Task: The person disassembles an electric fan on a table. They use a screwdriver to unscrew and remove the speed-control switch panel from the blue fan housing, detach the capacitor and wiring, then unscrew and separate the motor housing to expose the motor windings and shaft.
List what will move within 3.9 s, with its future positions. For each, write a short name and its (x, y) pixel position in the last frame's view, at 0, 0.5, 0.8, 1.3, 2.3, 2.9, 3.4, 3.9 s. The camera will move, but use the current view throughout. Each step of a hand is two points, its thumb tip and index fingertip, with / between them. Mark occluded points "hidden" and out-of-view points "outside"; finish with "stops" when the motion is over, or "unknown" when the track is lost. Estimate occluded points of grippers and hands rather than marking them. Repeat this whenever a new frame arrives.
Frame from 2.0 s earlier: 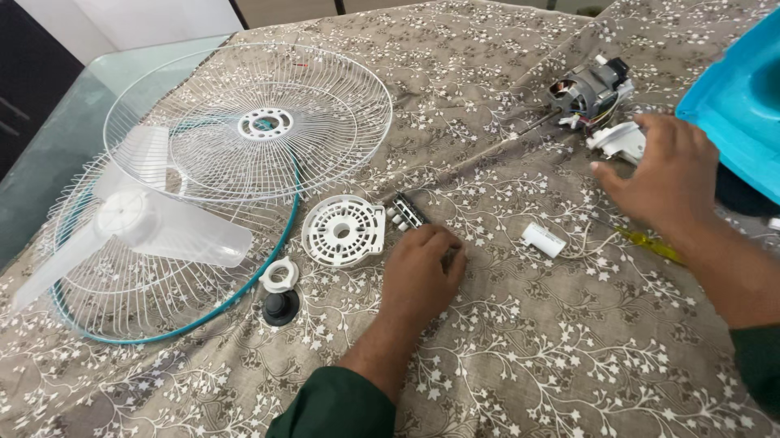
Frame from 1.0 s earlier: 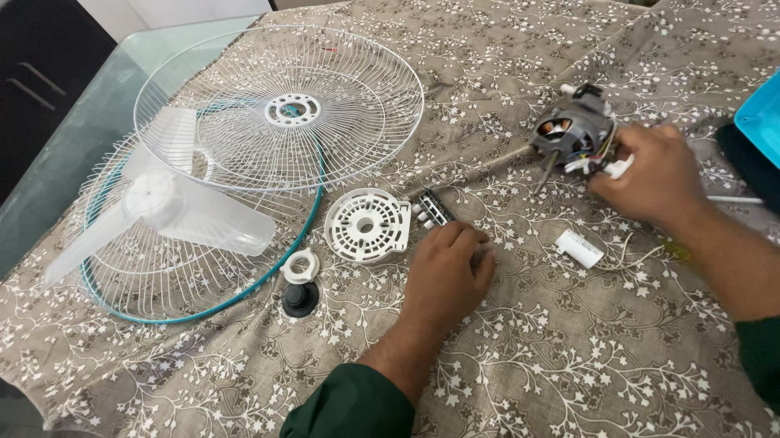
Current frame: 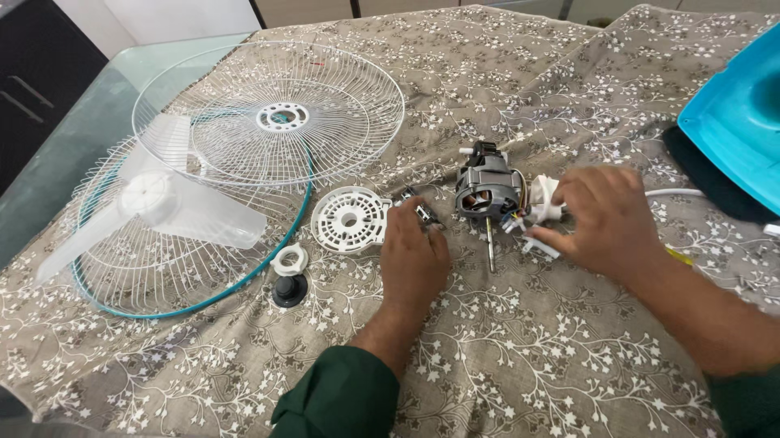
fan motor with white mounting bracket: (491, 189) (491, 189) (491, 189) (491, 189) (491, 189) (498, 178) (509, 187) (553, 189)
white cylindrical capacitor: (542, 247) (559, 279) (675, 241) (684, 240) (705, 238) stops
yellow-handled screwdriver: (680, 258) (680, 258) (680, 258) (626, 241) (590, 213) (584, 213) (599, 212) (643, 208)
left hand: (434, 230)/(422, 200) (445, 238)/(433, 207) (472, 246)/(455, 225) (491, 249)/(480, 248) (494, 239)/(464, 220) (523, 195)/(465, 140) (534, 211)/(481, 130) (525, 208)/(550, 160)
right hand: (534, 238)/(558, 200) (564, 301)/(562, 273) (667, 264)/(686, 239) (632, 254)/(637, 238) (548, 229)/(575, 232) (554, 229)/(572, 230) (556, 227)/(586, 225) (607, 222)/(617, 209)

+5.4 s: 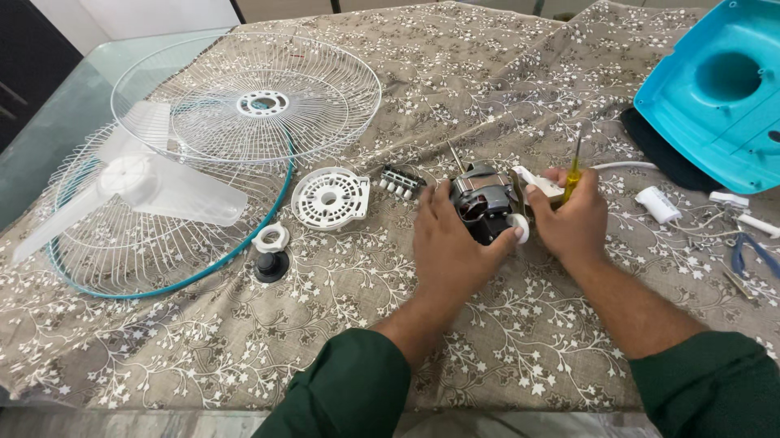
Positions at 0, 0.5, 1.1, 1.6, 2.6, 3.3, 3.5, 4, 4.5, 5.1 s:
fan motor with white mounting bracket: (485, 203) (477, 191) (474, 175) (476, 180) (474, 177) stops
yellow-handled screwdriver: (573, 178) (567, 183) (546, 191) (533, 198) (514, 242) (513, 234) (518, 238) (515, 234) (518, 242) (518, 244)
left hand: (517, 235)/(442, 181) (495, 223)/(440, 163) (456, 200)/(447, 150) (467, 229)/(452, 172) (469, 227)/(447, 170) (470, 225)/(448, 171) (469, 223)/(448, 172) (469, 225)/(446, 169) (469, 215)/(443, 193) (497, 220)/(501, 233)
right hand: (535, 190)/(562, 178) (529, 204)/(554, 187) (516, 204)/(537, 200) (534, 205)/(535, 202) (523, 249)/(509, 246) (519, 240)/(512, 235) (514, 244)/(512, 236) (515, 238)/(513, 231) (506, 246)/(515, 234) (512, 254)/(525, 232)

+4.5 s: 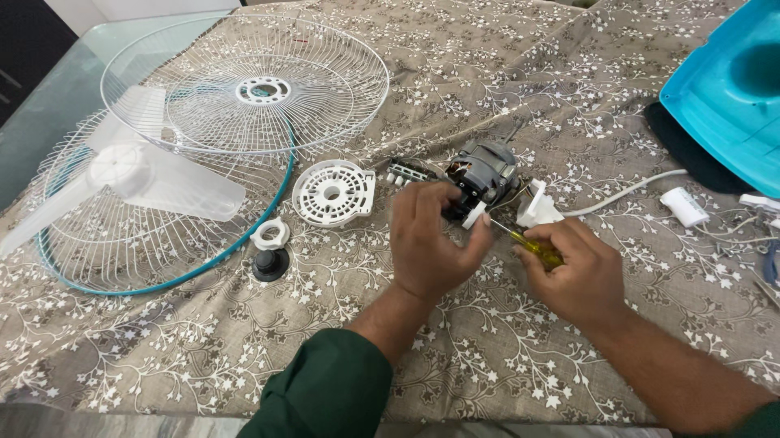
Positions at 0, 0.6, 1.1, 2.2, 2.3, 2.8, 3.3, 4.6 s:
left hand: (481, 217)/(454, 194) (509, 221)/(514, 234) (501, 222)/(507, 233) (513, 231)/(508, 224) (510, 232)/(507, 221) (493, 232)/(472, 224) (463, 218)/(429, 169) (475, 225)/(448, 184)
right hand: (518, 249)/(529, 236) (525, 258)/(539, 234) (555, 259)/(538, 260) (539, 269)/(538, 255) (534, 273)/(535, 257) (547, 255)/(529, 263) (555, 243)/(536, 249) (538, 251)/(544, 246)

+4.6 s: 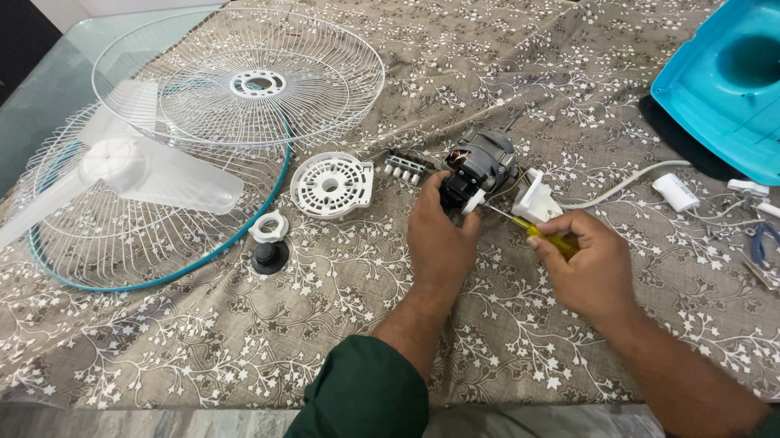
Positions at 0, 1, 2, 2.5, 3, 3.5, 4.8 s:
yellow-handled screwdriver: (537, 232) (519, 225) (530, 231) (536, 231) (533, 233) (542, 241) hidden
left hand: (473, 214)/(445, 174) (475, 212)/(444, 174) (473, 212)/(442, 173) (474, 211)/(443, 175) (480, 211)/(447, 176) (483, 215)/(441, 172) (491, 228)/(488, 225)
right hand: (534, 240)/(540, 235) (527, 235)/(536, 223) (518, 237)/(539, 222) (522, 228)/(536, 219) (517, 238)/(536, 226) (526, 242)/(537, 237) (517, 239)/(515, 233)

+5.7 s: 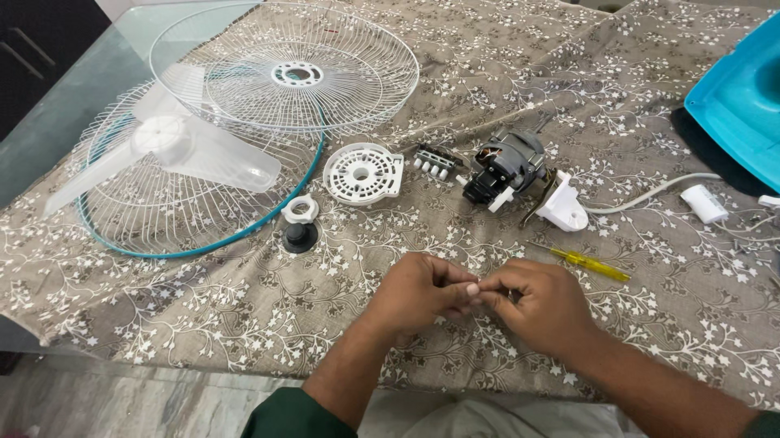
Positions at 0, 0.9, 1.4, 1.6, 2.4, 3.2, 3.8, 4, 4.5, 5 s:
yellow-handled screwdriver: (585, 262) (585, 262) (585, 262) (585, 262) (585, 262) (585, 262) (591, 248) (605, 250) (582, 226) (456, 132)
left hand: (475, 287)/(477, 288) (342, 260)/(343, 249) (337, 265)/(337, 259) (336, 267)/(337, 264) (410, 276)/(399, 261) (517, 305)/(514, 266) (514, 302)/(512, 266) (513, 302)/(511, 266) (568, 301)/(551, 241) (466, 160)/(451, 180)
right hand: (477, 298)/(482, 291) (482, 289)/(490, 279) (513, 268)/(514, 260) (513, 267)/(515, 260) (513, 280)/(512, 269) (741, 267)/(751, 261) (600, 274)/(604, 252) (610, 260)/(613, 250) (563, 253)/(557, 251) (536, 219)/(584, 160)

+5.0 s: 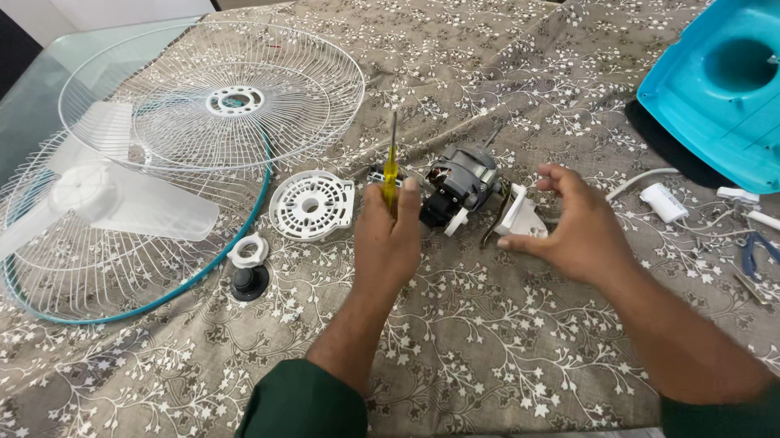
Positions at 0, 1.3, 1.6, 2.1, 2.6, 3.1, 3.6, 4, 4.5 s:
fan motor with white mounting bracket: (464, 181) (467, 189) (466, 189) (473, 187) (475, 185) (464, 175) (470, 173) (478, 184) (484, 170)
yellow-handled screwdriver: (391, 174) (472, 151) (476, 144) (488, 141) (492, 124) (543, 197) (557, 207) (554, 211) (582, 204)
left hand: (415, 191)/(404, 211) (458, 149)/(449, 143) (472, 126)/(458, 128) (490, 128)/(472, 124) (478, 112)/(461, 124) (576, 221)/(544, 196) (490, 204)/(430, 164) (477, 224)/(438, 150) (491, 197)/(470, 150)
right hand: (498, 244)/(542, 175) (500, 229)/(523, 175) (506, 223)/(523, 172) (521, 210)/(526, 175) (522, 205)/(528, 172) (536, 199)/(539, 183) (523, 200)/(537, 193) (513, 225)/(536, 192) (539, 198)/(565, 176)

